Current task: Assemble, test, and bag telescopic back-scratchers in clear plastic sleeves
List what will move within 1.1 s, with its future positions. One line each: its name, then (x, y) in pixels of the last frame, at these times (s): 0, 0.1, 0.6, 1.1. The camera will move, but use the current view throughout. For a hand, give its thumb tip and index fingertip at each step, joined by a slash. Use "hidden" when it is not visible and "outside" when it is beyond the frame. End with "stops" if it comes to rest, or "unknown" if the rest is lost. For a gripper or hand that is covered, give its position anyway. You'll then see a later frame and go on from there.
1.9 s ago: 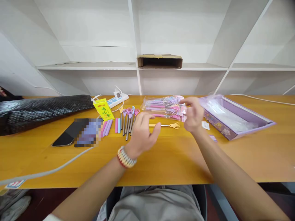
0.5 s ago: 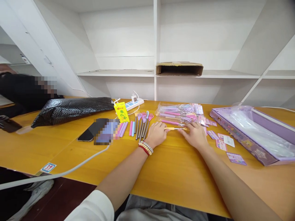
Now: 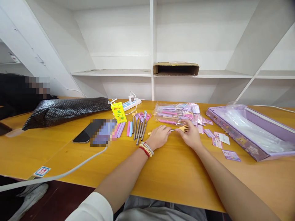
left hand: (170, 132)/(171, 131) (171, 132)/(171, 131) (167, 131)/(165, 130) (172, 132)/(172, 129)
right hand: (177, 129)/(181, 122) (178, 127)/(183, 120) (183, 122)/(183, 125) (184, 124)/(182, 126)

